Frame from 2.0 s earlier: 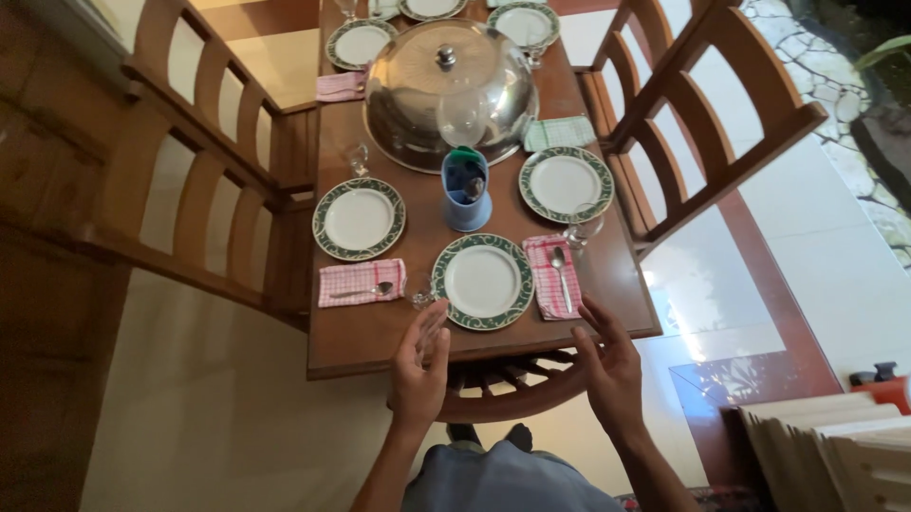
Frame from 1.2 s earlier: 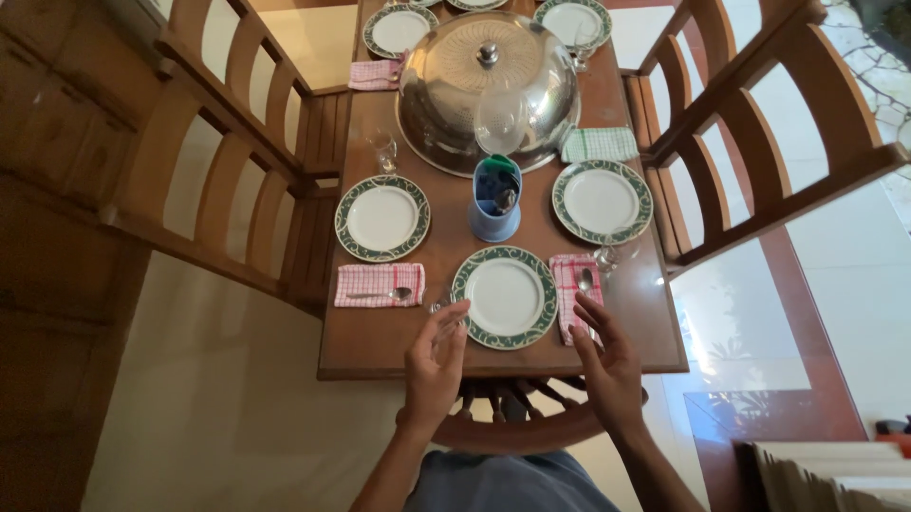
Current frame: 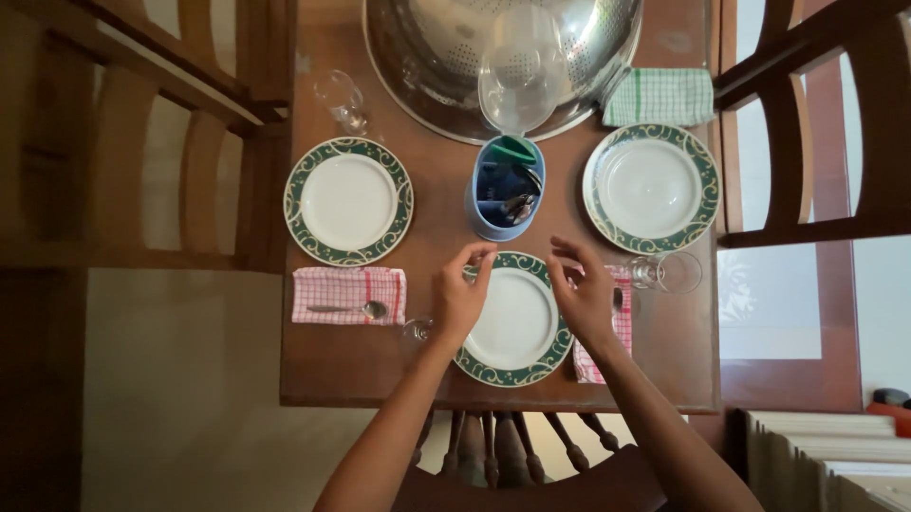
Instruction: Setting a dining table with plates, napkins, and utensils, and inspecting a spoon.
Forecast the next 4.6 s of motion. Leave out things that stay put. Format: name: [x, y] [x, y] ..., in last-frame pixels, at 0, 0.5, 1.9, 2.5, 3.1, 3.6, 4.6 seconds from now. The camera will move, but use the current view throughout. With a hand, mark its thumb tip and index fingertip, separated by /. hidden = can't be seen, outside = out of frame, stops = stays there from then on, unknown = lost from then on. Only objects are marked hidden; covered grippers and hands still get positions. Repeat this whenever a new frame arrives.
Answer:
metal spoon: [520, 209] [520, 209] [496, 260] [489, 335] [508, 418] [508, 471] outside
left hand: [492, 255]/[490, 246] [517, 223]/[512, 215] [488, 287]/[483, 281] [482, 428]/[474, 415] outside outside outside
right hand: [550, 259]/[555, 238] [535, 221]/[538, 204] [509, 289]/[514, 265] [488, 409]/[490, 388] outside/[496, 508] outside outside

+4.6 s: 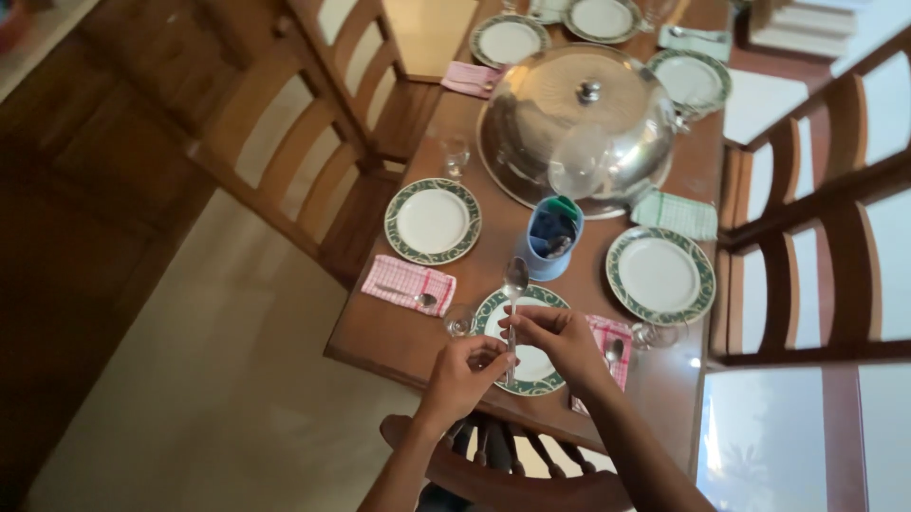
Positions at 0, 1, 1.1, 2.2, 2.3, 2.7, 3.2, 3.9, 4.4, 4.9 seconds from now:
metal spoon: [514, 311] outside outside outside outside [65, 501] outside outside outside outside
left hand: [511, 358]/[510, 358] outside outside outside outside outside outside outside outside outside
right hand: [517, 320]/[508, 315] outside outside outside outside [78, 493]/[80, 483] outside outside outside outside

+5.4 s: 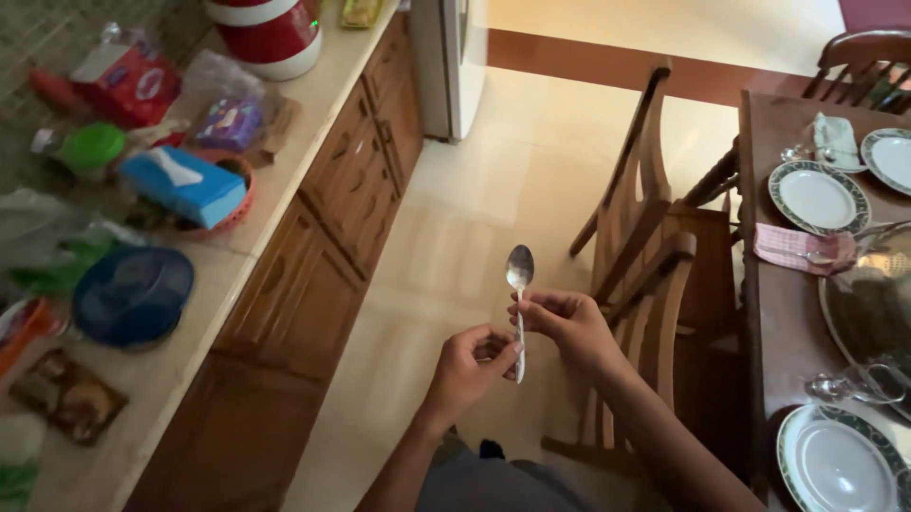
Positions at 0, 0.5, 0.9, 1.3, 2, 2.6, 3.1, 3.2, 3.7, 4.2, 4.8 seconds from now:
metal spoon: [520, 310] [511, 220] [528, 154] [563, 91] outside outside outside outside outside outside outside
left hand: [518, 346]/[516, 346] [504, 247]/[503, 249] [517, 175]/[517, 178] [554, 108]/[553, 113] outside/[575, 3] outside outside outside outside outside outside
right hand: [527, 306]/[517, 302] [519, 215]/[511, 219] [535, 151]/[528, 156] [568, 85]/[563, 94] outside outside outside outside outside outside outside

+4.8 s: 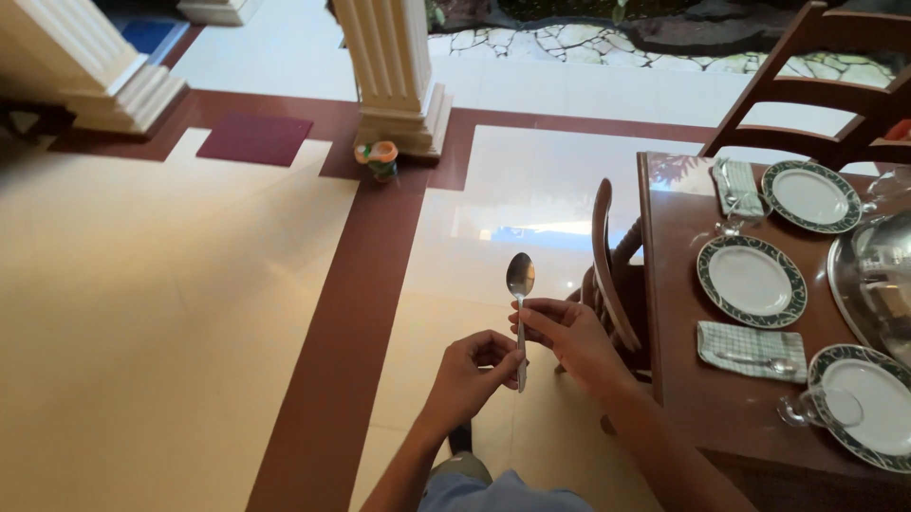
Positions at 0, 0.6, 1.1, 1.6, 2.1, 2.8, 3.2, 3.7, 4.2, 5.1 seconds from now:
metal spoon: [521, 317] [545, 201] [589, 94] outside outside outside outside outside outside outside
left hand: [520, 350]/[519, 353] [542, 226]/[540, 233] [586, 112]/[583, 118] outside outside outside outside outside outside outside
right hand: [528, 311]/[517, 305] [551, 197]/[542, 199] [593, 91]/[585, 97] outside outside outside outside outside outside outside

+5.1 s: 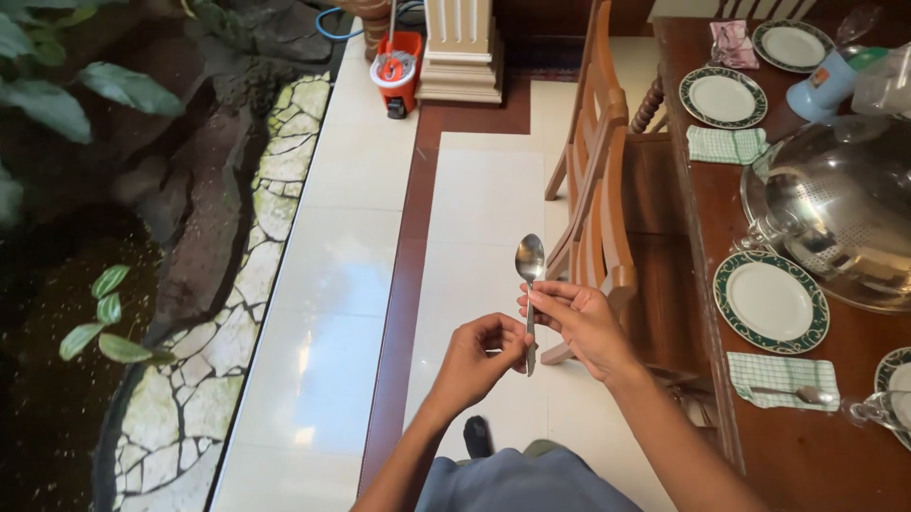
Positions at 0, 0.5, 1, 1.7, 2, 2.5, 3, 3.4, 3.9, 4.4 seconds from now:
metal spoon: [530, 300] [534, 199] [554, 64] outside outside outside outside outside outside outside
left hand: [530, 338]/[527, 340] [531, 227]/[530, 231] [548, 79]/[548, 84] outside outside outside outside outside outside outside
right hand: [538, 295]/[527, 288] [542, 196]/[533, 194] [561, 63]/[554, 68] outside outside outside outside outside outside outside

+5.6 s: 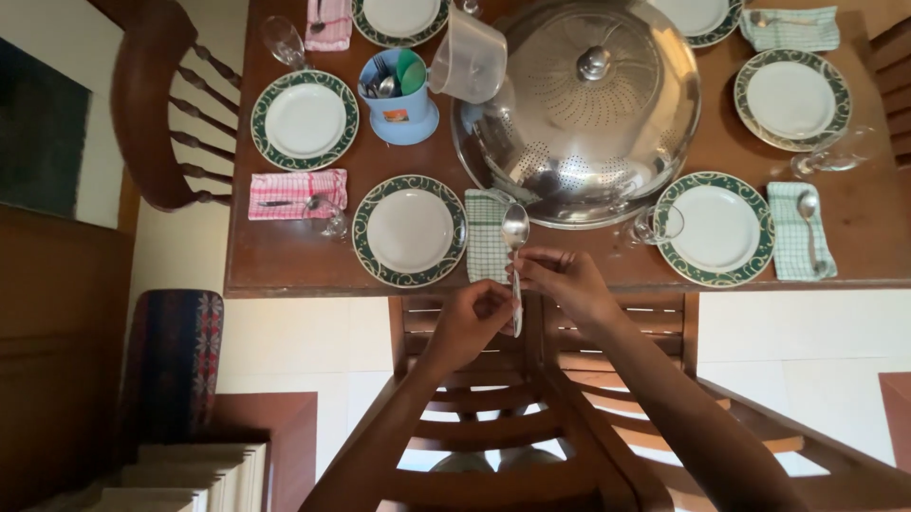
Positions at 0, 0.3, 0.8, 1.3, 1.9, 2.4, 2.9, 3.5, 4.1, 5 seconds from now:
metal spoon: [515, 265] [506, 253] [502, 249] [503, 245] [503, 237] [503, 237] [503, 235] [502, 235] [506, 251] [506, 251]
left hand: [514, 304]/[514, 302] [506, 282]/[504, 283] [504, 273]/[500, 274] [505, 268]/[503, 269] [504, 259]/[502, 259] [504, 258]/[503, 259] [505, 257]/[501, 255] [501, 255]/[497, 253] [496, 271]/[495, 262] [519, 421]/[514, 385]
right hand: [524, 266]/[515, 256] [513, 251]/[506, 250] [504, 248]/[503, 246] [503, 244]/[502, 242] [505, 236]/[504, 234] [505, 235]/[506, 232] [505, 233]/[506, 230] [507, 233]/[510, 230] [539, 270]/[540, 257] [603, 417]/[603, 369]

